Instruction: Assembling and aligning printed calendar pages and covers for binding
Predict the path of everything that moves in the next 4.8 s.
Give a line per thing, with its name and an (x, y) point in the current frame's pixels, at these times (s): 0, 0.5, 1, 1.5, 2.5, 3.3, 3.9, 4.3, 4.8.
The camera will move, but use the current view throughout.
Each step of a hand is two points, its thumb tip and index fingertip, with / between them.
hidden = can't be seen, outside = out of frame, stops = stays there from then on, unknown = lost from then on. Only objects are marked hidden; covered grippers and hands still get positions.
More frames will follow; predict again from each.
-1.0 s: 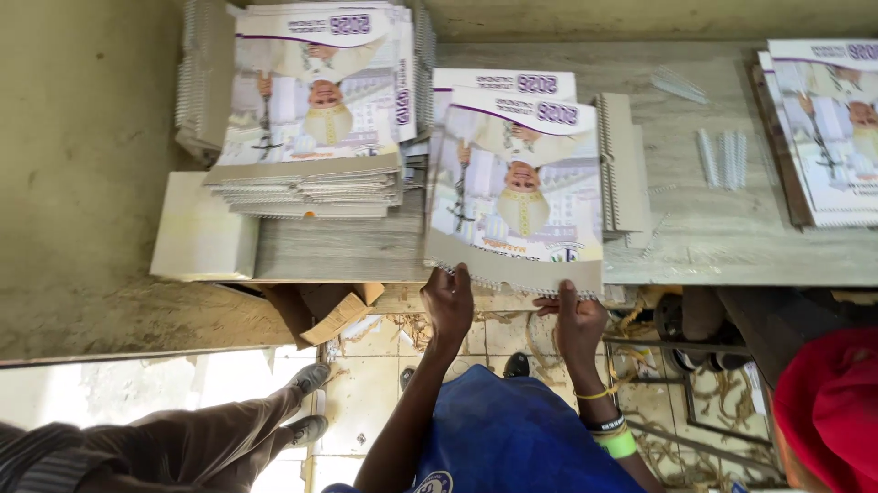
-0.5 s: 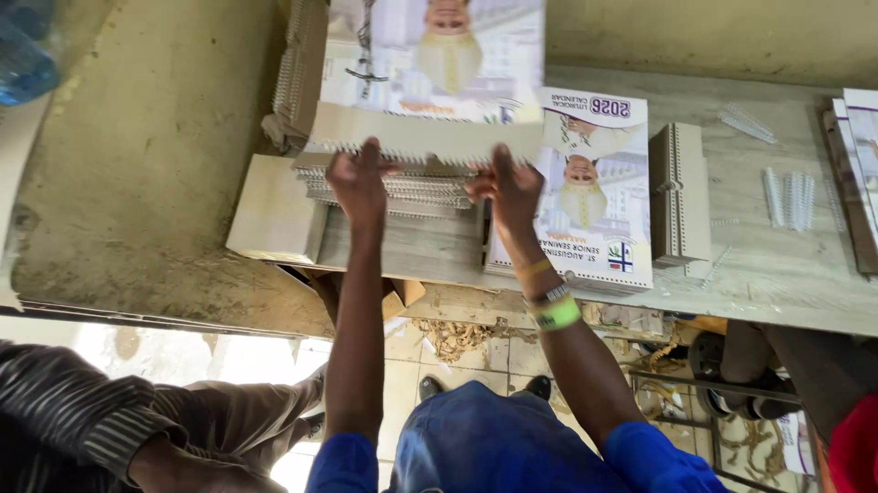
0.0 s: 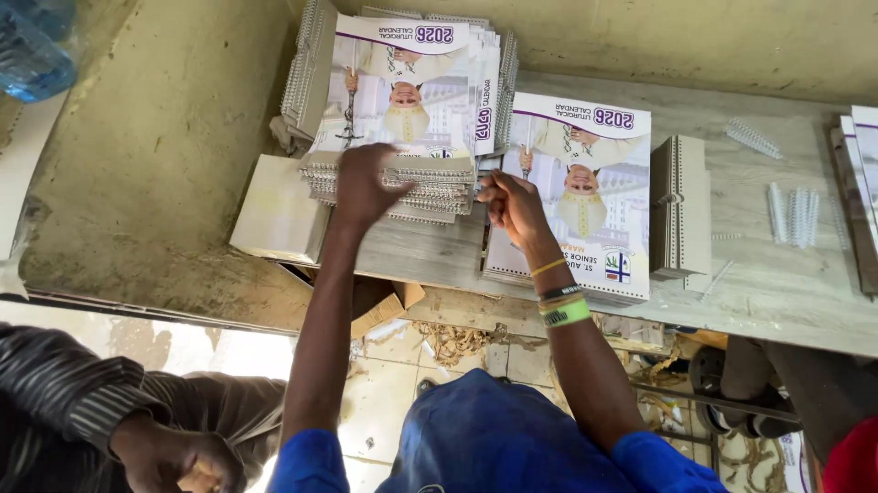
spiral-bound 2026 calendars: (398, 96) (408, 93) (400, 78) (394, 79) (402, 80) (401, 77) (409, 78) (470, 127) (493, 127)
left hand: (412, 188)/(399, 154) (434, 184)/(436, 154) (435, 166)/(434, 137) (424, 152)/(429, 115) (433, 162)/(450, 130) (427, 155)/(440, 119) (346, 121)/(348, 118) (362, 160)/(401, 165) (405, 153)/(398, 154)
right hand: (494, 172)/(485, 182) (509, 207)/(501, 215) (482, 182)/(478, 174) (491, 162)/(489, 148) (481, 188)/(474, 174) (430, 169)/(434, 173) (435, 132)/(453, 155) (562, 122)/(559, 121) (627, 131)/(612, 121)

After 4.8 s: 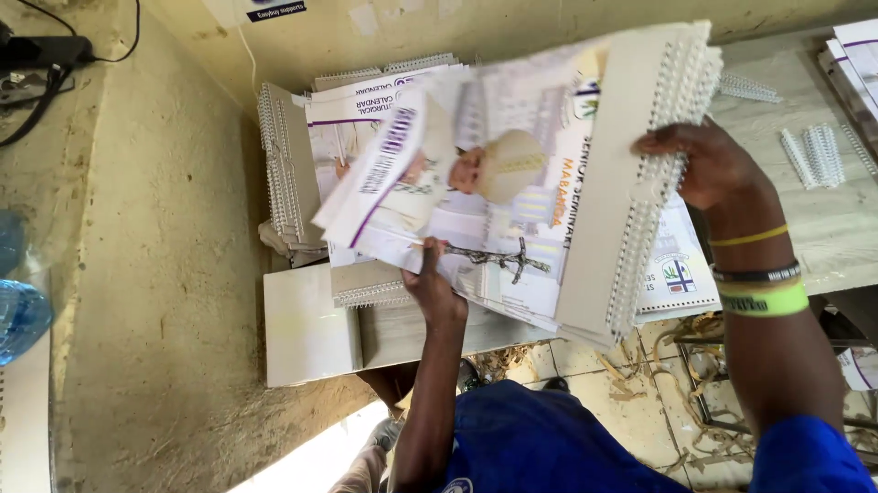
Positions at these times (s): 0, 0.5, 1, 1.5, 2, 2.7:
spiral-bound 2026 calendars: (521, 189) (417, 148) (409, 142) (410, 156) stops
left hand: (431, 241)/(420, 241) (407, 198)/(398, 223) (395, 198)/(389, 216) (492, 357)/(555, 360) unknown
right hand: (662, 147)/(643, 142) (489, 67)/(496, 62) (491, 87)/(495, 93) (535, 85)/(536, 80) (731, 224)/(720, 221) (755, 336)/(747, 331)

